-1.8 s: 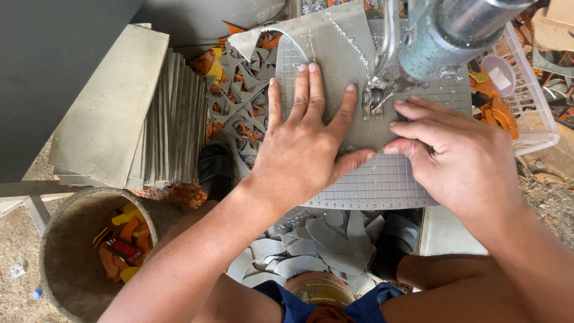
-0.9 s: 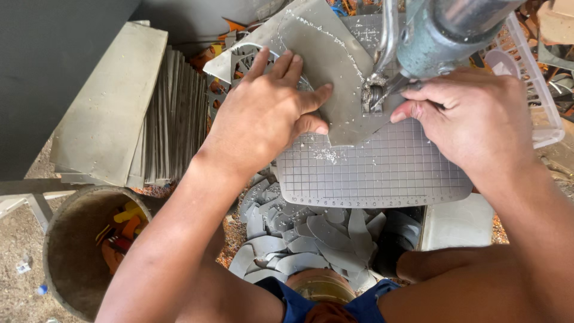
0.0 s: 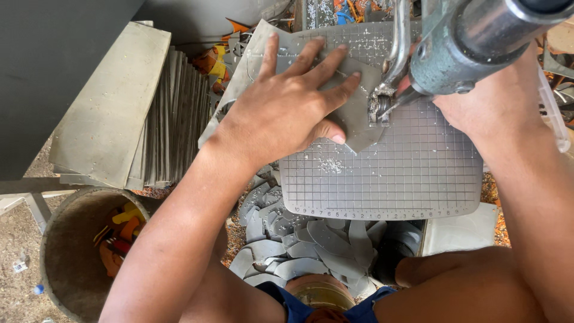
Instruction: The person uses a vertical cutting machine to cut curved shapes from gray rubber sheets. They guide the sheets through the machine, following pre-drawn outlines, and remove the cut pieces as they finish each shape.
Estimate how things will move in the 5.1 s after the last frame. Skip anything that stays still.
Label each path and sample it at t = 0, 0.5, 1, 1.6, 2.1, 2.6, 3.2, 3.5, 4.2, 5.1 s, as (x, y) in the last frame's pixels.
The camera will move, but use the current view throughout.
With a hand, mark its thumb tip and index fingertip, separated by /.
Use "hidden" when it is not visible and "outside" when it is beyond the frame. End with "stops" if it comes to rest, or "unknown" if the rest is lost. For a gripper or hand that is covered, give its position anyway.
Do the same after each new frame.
small gray rubber piece: (300, 94) (298, 108) (312, 130) (332, 140) (333, 128) (336, 118) (328, 82) (300, 69) (203, 76) (336, 238)
left hand: (338, 143)/(354, 80) (348, 140)/(342, 73) (359, 160)/(325, 103) (342, 185)/(350, 160) (341, 173)/(353, 148) (342, 159)/(353, 134) (346, 121)/(329, 68) (320, 67)/(334, 22) (156, 59)/(177, 51) (282, 222)/(273, 207)
right hand: (410, 74)/(430, 57) (411, 46)/(431, 50) (393, 178)/(389, 153) (390, 172)/(396, 144) (389, 154)/(395, 130) (393, 146)/(399, 122) (403, 123)/(402, 121) (405, 103)/(392, 66) (460, 31)/(483, 2) (438, 203)/(448, 190)

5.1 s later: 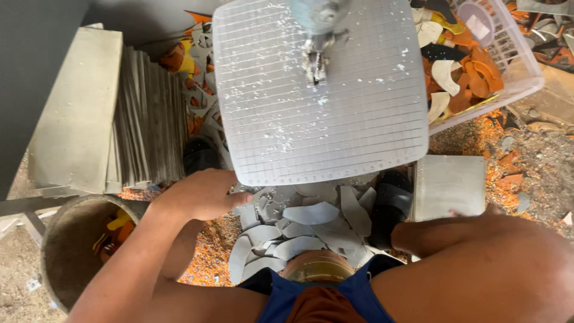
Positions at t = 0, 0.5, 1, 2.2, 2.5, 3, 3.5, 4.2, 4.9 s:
large gray rubber sheet with outlines: (451, 188) (451, 188) (458, 204) (273, 219) (245, 217) (254, 196) (203, 130) (211, 77) (227, 50)
left hand: (248, 197)/(242, 185) (262, 183)/(259, 184) (259, 193)/(259, 177) (164, 233)/(173, 203) (131, 221)/(142, 197) (145, 171)/(152, 162) (295, 235)/(277, 177) (248, 182)/(257, 141) (233, 131)/(243, 96)
right hand: (398, 164)/(407, 150) (398, 172)/(406, 160) (424, 183)/(431, 172) (424, 156)/(432, 128) (388, 204)/(380, 153) (378, 226)/(355, 170) (356, 175)/(333, 139) (341, 147)/(336, 120) (328, 136)/(334, 117)

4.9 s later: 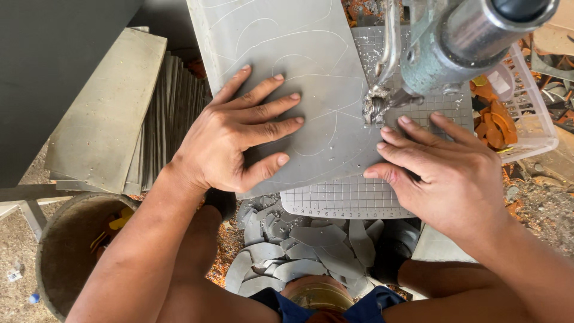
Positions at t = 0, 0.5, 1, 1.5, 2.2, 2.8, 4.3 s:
large gray rubber sheet with outlines: (287, 81) (284, 78) (277, 71) (252, 93) (252, 142) (261, 152) (250, 135)
left hand: (286, 158)/(297, 125) (285, 146)/(295, 120) (290, 158)/(297, 124) (316, 188)/(316, 148) (344, 211)/(340, 168) (353, 207)/(348, 165) (353, 184)/(354, 133)
right hand: (376, 169)/(383, 151) (383, 153)/(375, 154) (384, 149)/(384, 147) (391, 145)/(410, 129) (401, 137)/(428, 119) (386, 257)/(411, 214) (363, 238)/(373, 227)

